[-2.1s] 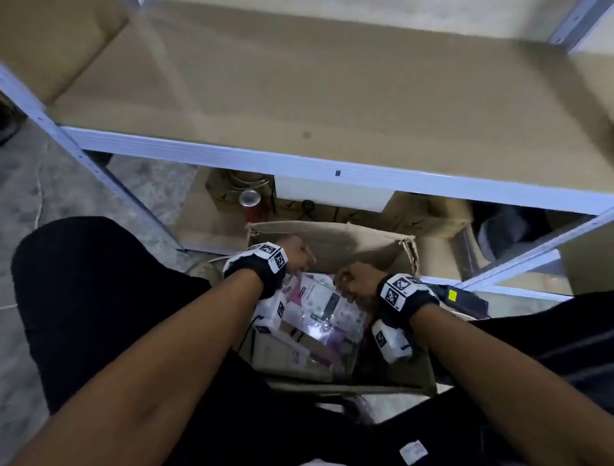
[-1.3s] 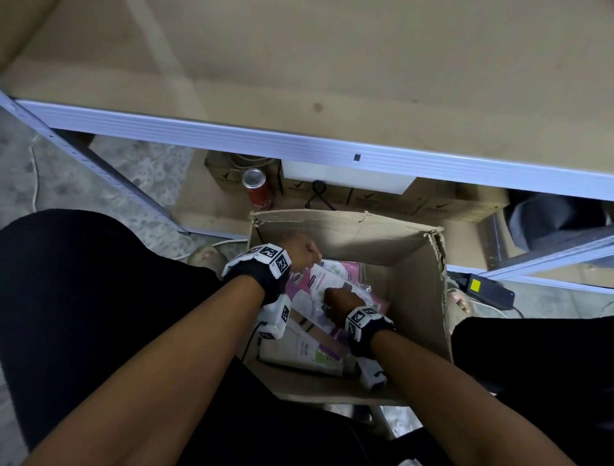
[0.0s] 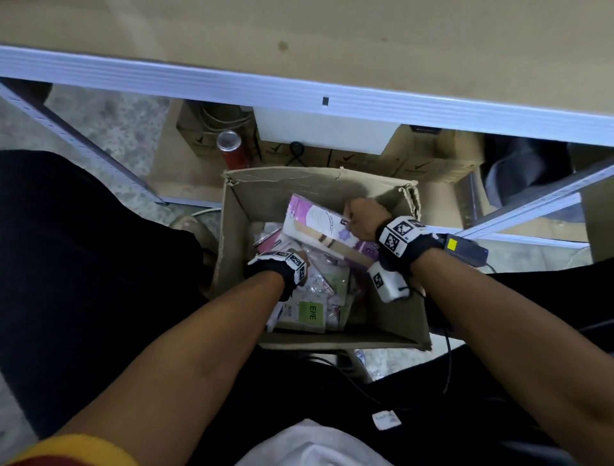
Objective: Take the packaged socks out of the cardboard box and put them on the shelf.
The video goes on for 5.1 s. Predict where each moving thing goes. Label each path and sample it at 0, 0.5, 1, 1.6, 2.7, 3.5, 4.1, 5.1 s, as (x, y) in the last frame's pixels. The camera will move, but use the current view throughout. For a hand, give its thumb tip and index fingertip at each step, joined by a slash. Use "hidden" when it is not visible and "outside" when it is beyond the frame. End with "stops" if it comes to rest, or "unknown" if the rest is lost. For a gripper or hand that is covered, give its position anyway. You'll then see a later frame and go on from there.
purple and beige sock packs: (329, 232) (332, 204) (331, 199) (330, 205) (490, 56) outside outside outside
cream sock packs with green label: (299, 311) (299, 311) (312, 288) (311, 286) (336, 142) outside outside outside
left hand: (301, 281)/(300, 264) (286, 293)/(300, 265) (298, 263)/(299, 258) (299, 256)/(302, 256) (297, 70)/(296, 75) outside outside outside
right hand: (349, 222)/(348, 220) (361, 196)/(357, 195) (362, 192)/(356, 190) (357, 193)/(351, 194) (509, 52)/(508, 42) outside outside outside

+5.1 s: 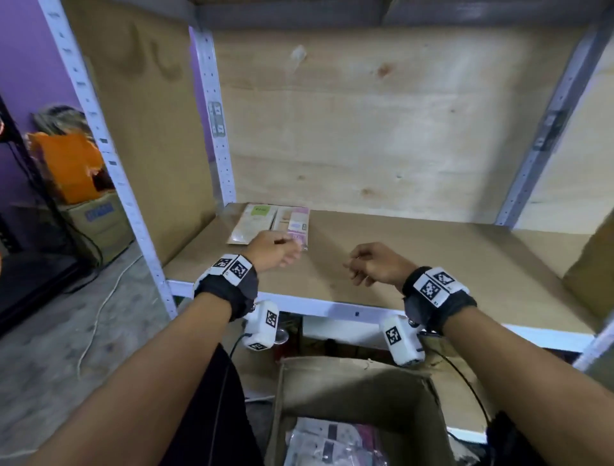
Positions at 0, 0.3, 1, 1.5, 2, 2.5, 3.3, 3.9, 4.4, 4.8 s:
pale sock packs with green label: outside outside outside outside outside outside (366, 452) (379, 400) (372, 394) (380, 404)
left hand: (298, 245)/(300, 249) (332, 298)/(335, 316) (343, 416)/(342, 427) (333, 435)/(337, 441) (324, 435)/(330, 439) (321, 429)/(324, 430) (320, 441)/(314, 435) (324, 443)/(327, 432) (324, 462)/(328, 458) outside
right hand: (349, 265)/(350, 266) (388, 318)/(390, 325) (380, 420)/(377, 429) (365, 448)/(367, 452) outside/(360, 465) (354, 463)/(348, 457) (388, 440)/(386, 433) (399, 389)/(394, 379) (393, 382)/(388, 373) (400, 392)/(396, 386)

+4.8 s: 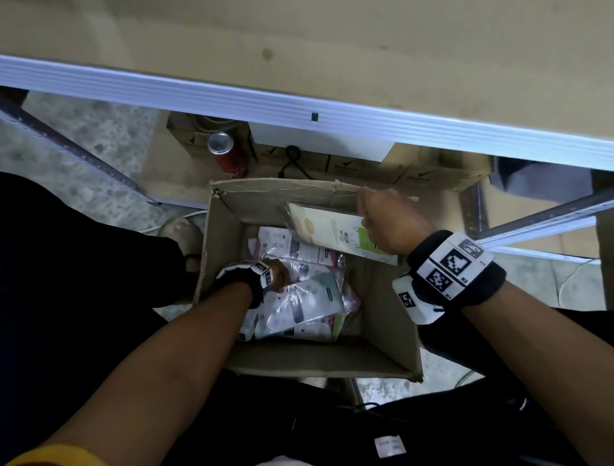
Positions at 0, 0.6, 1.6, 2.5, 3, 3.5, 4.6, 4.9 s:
pale sock packs with green label: (341, 233) (338, 234) (335, 244) (555, 1) outside outside outside outside
teal and white sock packs: (299, 305) (294, 320) (300, 290) (242, 45) outside outside outside outside
left hand: (282, 287)/(287, 282) (271, 301)/(276, 294) (285, 255)/(291, 251) outside outside outside outside (249, 137)/(244, 153)
right hand: (369, 218)/(365, 213) (365, 218)/(360, 211) (364, 216)/(357, 206) outside outside outside (267, 22)/(267, 23) (343, 197)/(343, 206)

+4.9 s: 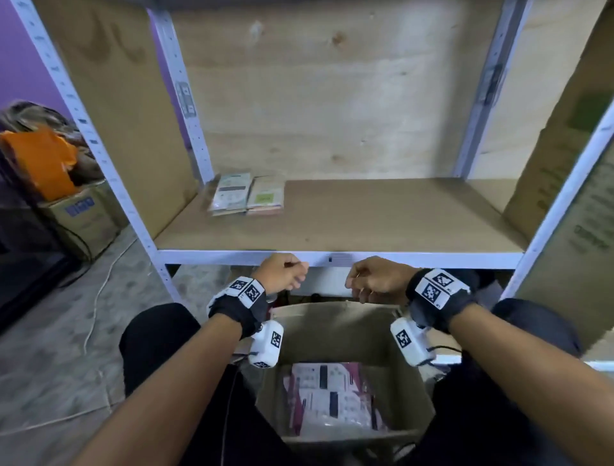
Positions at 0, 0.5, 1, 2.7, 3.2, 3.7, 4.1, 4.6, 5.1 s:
white sock packs with green label: (334, 428) (334, 428) (334, 428) (343, 392) (368, 368) (368, 369) (369, 371) stops
pink and white sock packs: hidden hidden hidden hidden hidden hidden (339, 410) (342, 443) (340, 436)
left hand: (307, 265)/(305, 271) (320, 336)/(325, 349) (315, 367)/(319, 374) (319, 355)/(318, 362) (319, 371)/(323, 357) (319, 372)/(321, 365) (320, 394)/(323, 391) (321, 417)/(326, 416) (320, 412)/(324, 410)
right hand: (350, 284)/(351, 288) (366, 335)/(364, 341) (351, 385)/(353, 391) (359, 379)/(361, 377) (375, 367)/(382, 358) (379, 370)/(384, 364) (379, 372)/(384, 366) stops

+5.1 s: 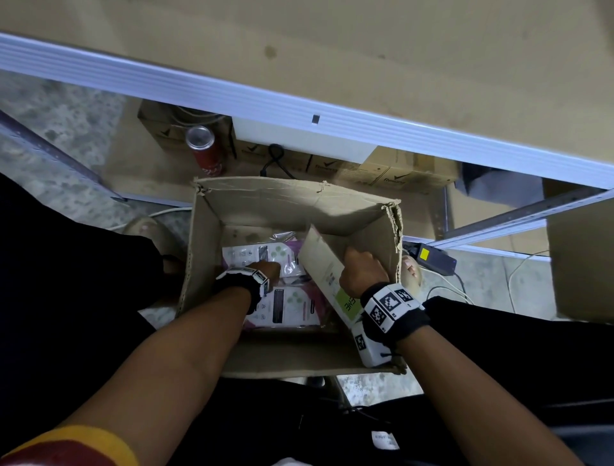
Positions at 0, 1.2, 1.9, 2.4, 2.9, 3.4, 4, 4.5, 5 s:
white sock packs with green label: (330, 275) (324, 252) (451, 156) outside outside outside outside stops
pink and white sock packs: (285, 306) (283, 291) (297, 227) outside outside outside outside stops
left hand: (266, 283)/(271, 278) (269, 272)/(269, 266) (258, 149)/(276, 164) outside outside outside outside (285, 193)/(283, 224) (271, 235)/(271, 238)
right hand: (343, 276)/(349, 264) (353, 245)/(352, 226) (566, 87)/(528, 80) outside outside outside outside (350, 234)/(354, 240) (313, 246)/(314, 251)

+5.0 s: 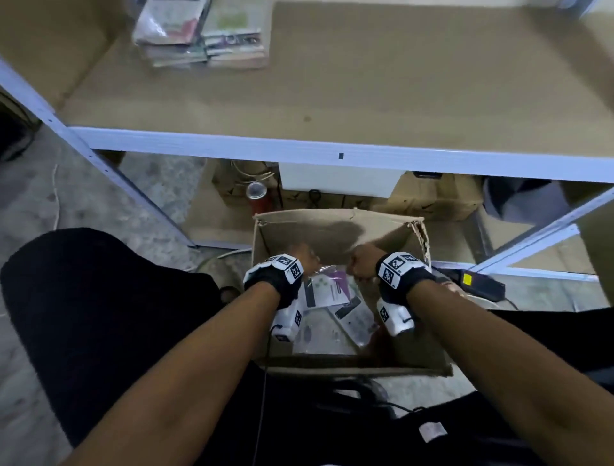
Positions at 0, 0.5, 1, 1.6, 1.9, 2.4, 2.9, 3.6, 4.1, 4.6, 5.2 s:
purple and white sock packs: (325, 289) (325, 289) (323, 292) (340, 302) (339, 304) (346, 283) (342, 267) (343, 270) (341, 277) (349, 270) (416, 205)
white EHE sock packs with green label: (321, 334) (321, 334) (321, 334) (321, 334) (321, 334) (321, 334) (321, 334) (334, 327) (337, 329) (330, 314) (337, 253)
left hand: (315, 258)/(314, 263) (304, 270)/(301, 276) (304, 268)/(300, 272) (306, 271)/(302, 278) (308, 272)/(299, 279) (306, 299)/(302, 277) (312, 297)/(310, 278) (314, 314)/(317, 313) (318, 319)/(321, 315) (315, 283)/(319, 290) (317, 168)/(326, 167)
right hand: (351, 267)/(353, 272) (337, 279)/(332, 274) (341, 285)/(344, 277) (364, 323)/(365, 285) (364, 312)/(365, 284) (365, 284)/(364, 278) (372, 266)/(366, 257) (373, 269)/(368, 262) (371, 276)/(363, 267) (373, 256)/(365, 247) (440, 176)/(435, 172)

